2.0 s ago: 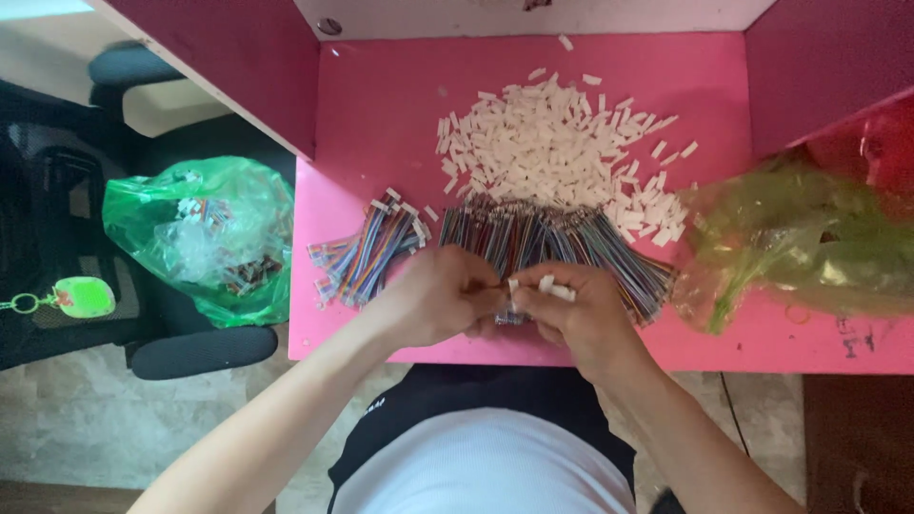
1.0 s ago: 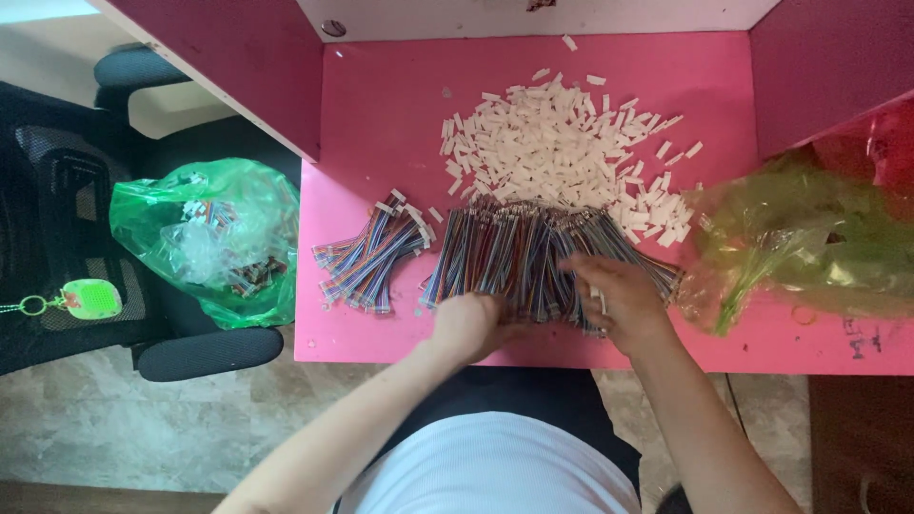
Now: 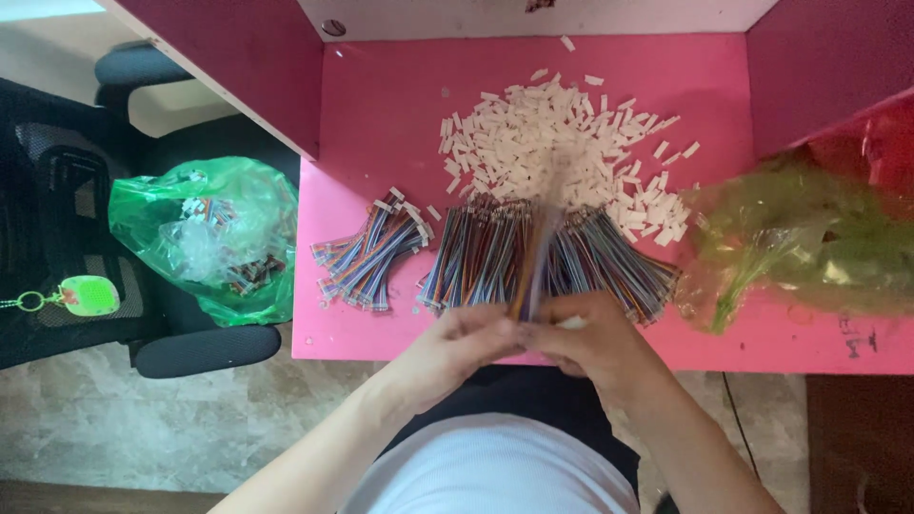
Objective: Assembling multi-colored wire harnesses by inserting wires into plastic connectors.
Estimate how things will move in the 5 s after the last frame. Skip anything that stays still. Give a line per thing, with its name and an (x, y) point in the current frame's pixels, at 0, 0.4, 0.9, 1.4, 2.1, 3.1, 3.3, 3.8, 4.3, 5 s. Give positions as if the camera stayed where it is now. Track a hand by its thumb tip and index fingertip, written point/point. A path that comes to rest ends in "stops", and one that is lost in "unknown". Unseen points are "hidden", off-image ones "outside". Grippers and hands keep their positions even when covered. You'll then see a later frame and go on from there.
multicolored ribbon wire: (537, 250) (501, 246) (495, 252) (487, 328) (484, 328) (463, 324) (475, 338) (458, 313) (455, 301) (454, 298)
handful of white plastic connectors: (570, 324) (569, 325) (562, 320) (580, 300) (582, 276) (567, 293) (566, 304) (585, 295) (599, 293) (601, 293)
left hand: (496, 317)/(532, 302) (511, 301)/(533, 294) (500, 260)/(515, 259) (534, 274)/(536, 283) (527, 280)/(532, 286) (504, 274)/(516, 281) (524, 305)/(535, 309) (518, 278)/(531, 280) (532, 289)/(535, 298) (529, 285)/(529, 297)
right hand: (532, 336)/(524, 342) (521, 322)/(532, 342) (514, 329)/(531, 344) (557, 232)/(527, 248) (536, 250)/(521, 262) (566, 261)/(535, 261) (556, 270)/(540, 267) (552, 275)/(530, 262) (566, 265)/(550, 263) (565, 268)/(546, 267)

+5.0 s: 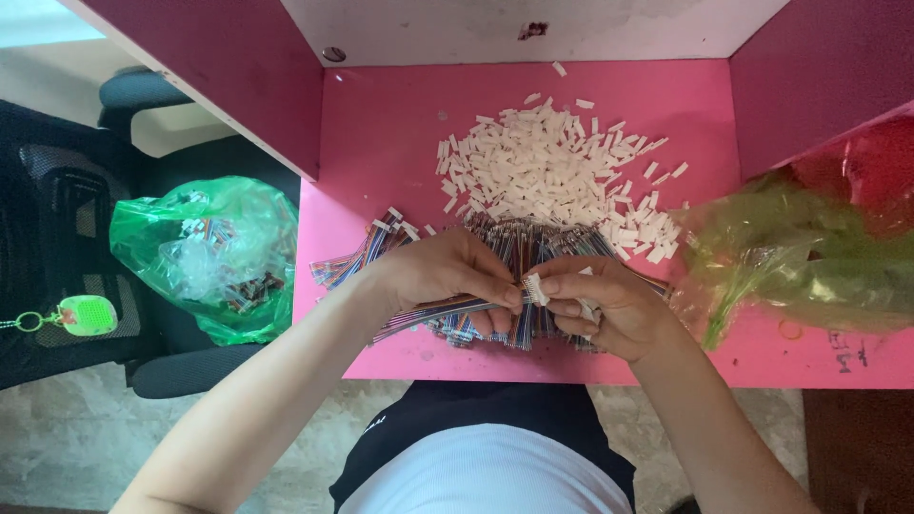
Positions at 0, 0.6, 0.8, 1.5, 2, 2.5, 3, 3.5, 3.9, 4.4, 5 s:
multicolored ribbon wire: (443, 310) (427, 317) (425, 319) (419, 318) (421, 324) (391, 345) (475, 293) (405, 303) (364, 275) stops
multicolored ribbon wire: hidden hidden hidden hidden hidden hidden hidden hidden hidden (522, 266) (478, 277)
handful of white plastic connectors: (587, 306) (581, 314) (581, 316) (578, 310) (568, 289) (561, 296) (556, 289) (542, 290) (600, 308) (577, 360) (548, 344)
white plastic connector: (534, 288) (521, 296) (520, 297) (515, 297) (515, 299) (510, 297) (508, 289) (476, 274) (419, 238) stops
left hand: (516, 297)/(516, 309) (507, 303)/(506, 314) (506, 303)/(505, 315) (505, 307)/(505, 313) (508, 310)/(504, 319) (499, 309)/(497, 329) (504, 299)/(494, 318) (465, 284)/(467, 291) (510, 362)/(524, 313) (508, 325)/(509, 295) (467, 226)/(487, 225)
right hand: (552, 282)/(534, 280) (542, 292)/(529, 287) (540, 289)/(525, 287) (533, 289)/(524, 285) (527, 297)/(521, 292) (523, 295)/(518, 290) (523, 287)/(514, 283) (512, 294)/(506, 287) (590, 260)/(571, 271) (545, 322)/(542, 342) (505, 346)/(503, 362)

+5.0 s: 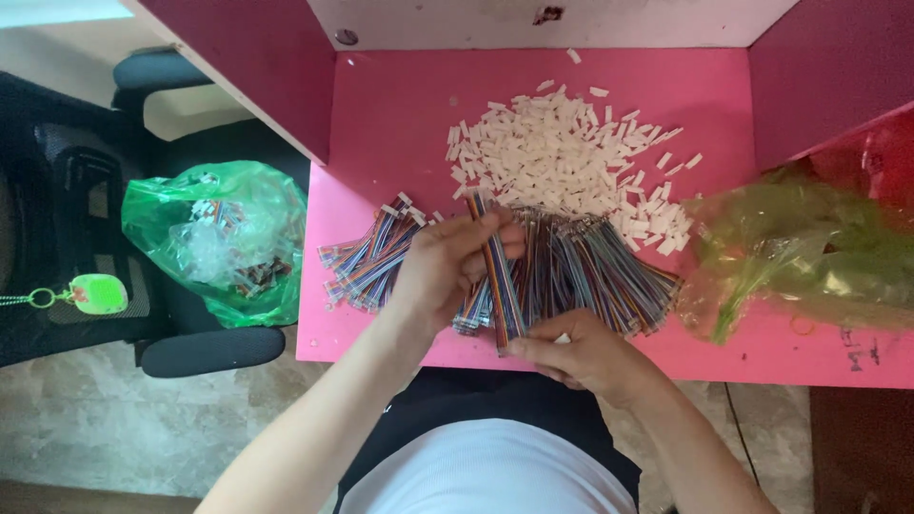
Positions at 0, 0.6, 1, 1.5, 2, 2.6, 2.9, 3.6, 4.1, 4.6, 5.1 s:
multicolored ribbon wire: (494, 271) (492, 343) (483, 339) (476, 338) (473, 330) (472, 325) (465, 320) stops
handful of white plastic connectors: (563, 340) (590, 312) (579, 317) (567, 323) (578, 322) (577, 323) (586, 307) (597, 319) (602, 320) stops
white plastic connector: hidden hidden hidden hidden hidden hidden (552, 283) (547, 299) stops
left hand: (485, 219)/(505, 219) (535, 302)/(547, 306) (530, 286)/(540, 297) (528, 305)/(539, 310) (523, 300)/(537, 304) (541, 299)/(546, 311) (533, 295)/(537, 308) (528, 310)/(523, 322) stops
right hand: (519, 341)/(516, 357) (563, 257)/(580, 304) (548, 261)/(527, 273) (550, 286)/(524, 267) (554, 301)/(531, 297) (556, 302)/(540, 300) (559, 297)/(538, 273) (567, 299)/(546, 286) stops

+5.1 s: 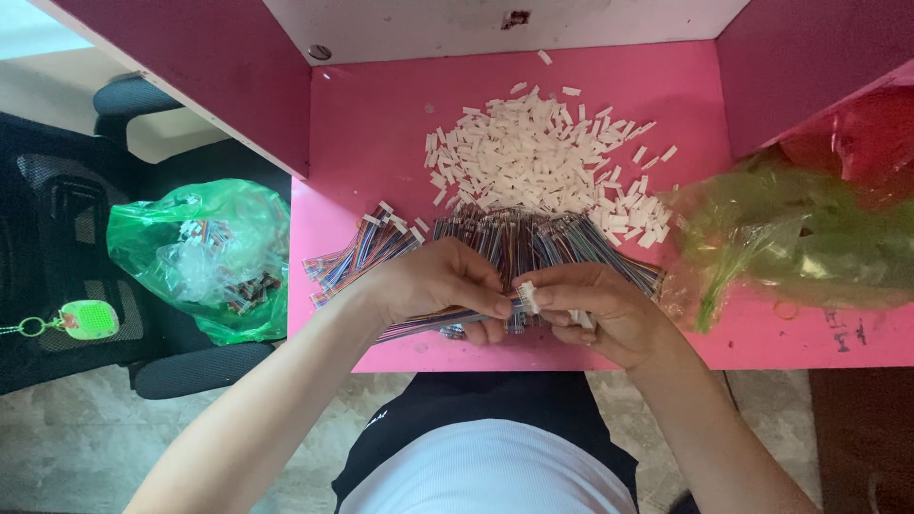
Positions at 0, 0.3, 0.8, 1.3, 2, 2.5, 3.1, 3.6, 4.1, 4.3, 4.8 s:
handful of white plastic connectors: (581, 318) (581, 323) (581, 320) (580, 318) (561, 318) (554, 325) (574, 331) (575, 330) (578, 336) (571, 319) (564, 296)
white plastic connector: (528, 298) (527, 300) (527, 295) (526, 293) (532, 297) (528, 300) (517, 301) (521, 300) (517, 304) (511, 302) (510, 295)
left hand: (508, 308)/(500, 320) (509, 309)/(505, 319) (511, 309)/(505, 321) (511, 309)/(506, 319) (506, 287)/(513, 293) (507, 291)/(516, 298) (503, 319)/(506, 324) stops
right hand: (547, 296)/(527, 285) (545, 297)/(524, 287) (544, 294)/(525, 285) (546, 293)/(525, 282) (539, 278)/(529, 291) (538, 279)/(539, 304) (538, 303)/(519, 297) (543, 298)/(521, 294) (539, 304)/(521, 296) (529, 301)/(519, 295) (521, 304)/(518, 297)

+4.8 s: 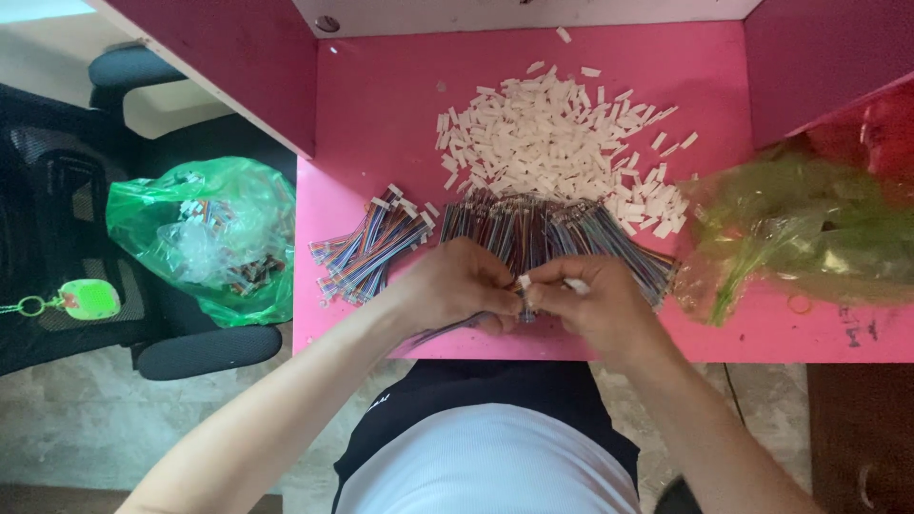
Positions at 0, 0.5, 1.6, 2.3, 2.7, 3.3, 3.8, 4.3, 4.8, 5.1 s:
multicolored ribbon wire: (450, 327) (492, 297) (381, 260) stops
multicolored ribbon wire: hidden hidden hidden (523, 265) (513, 261) (540, 252) (513, 261) (536, 243) (494, 334) (486, 343)
handful of white plastic connectors: (576, 287) (563, 296) (594, 302) (565, 346) (577, 364) (600, 357) (602, 346) (604, 336) (607, 324) (599, 326)
white plastic connector: (524, 287) (517, 292) (432, 236) stops
left hand: (518, 306)/(513, 316) (504, 306)/(494, 325) (493, 325)/(498, 280) (507, 327)/(507, 311) (528, 326)/(542, 323) (555, 309)/(574, 314) (527, 267)/(543, 269) (544, 287)/(559, 288) (545, 276)/(548, 285) (544, 295)/(551, 302)
right hand: (531, 295)/(527, 287) (521, 303)/(517, 295) (581, 260)/(568, 280) (540, 303)/(525, 334) (538, 345)/(541, 358) (567, 328)/(562, 335) (541, 334)/(548, 360) (539, 324)/(529, 341) (574, 270)/(547, 287) (561, 264)/(546, 280)

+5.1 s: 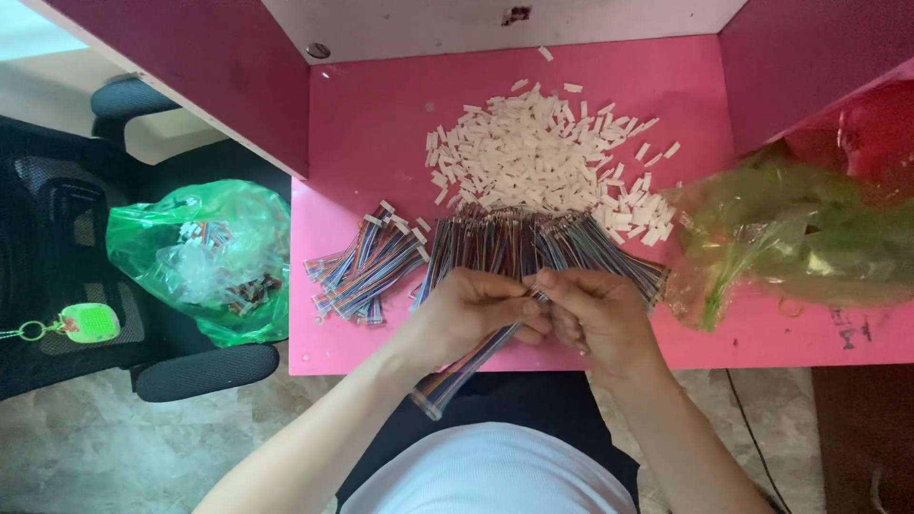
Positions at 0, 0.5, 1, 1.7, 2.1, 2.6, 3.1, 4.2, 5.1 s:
multicolored ribbon wire: (478, 354) (478, 345) (465, 363) (456, 344) (453, 339) (455, 339) (442, 329) (443, 324) (492, 280)
handful of white plastic connectors: (589, 333) (577, 337) (561, 327) (574, 328) (567, 314) (575, 332) (583, 325) (578, 294) (562, 285)
left hand: (532, 305)/(540, 311) (523, 297)/(532, 305) (521, 325)/(530, 334) (512, 307)/(524, 314) (516, 303)/(525, 311) (518, 313)/(526, 322) (509, 315)/(509, 326) (516, 313)/(508, 326) (516, 300)/(498, 318)
right hand: (549, 273)/(536, 290) (554, 278)/(531, 292) (549, 287)/(533, 282) (542, 298)/(523, 294) (535, 291)/(519, 282) (546, 300)/(522, 288) (548, 302)/(529, 298) (541, 303)/(531, 298) (528, 294)/(522, 284)

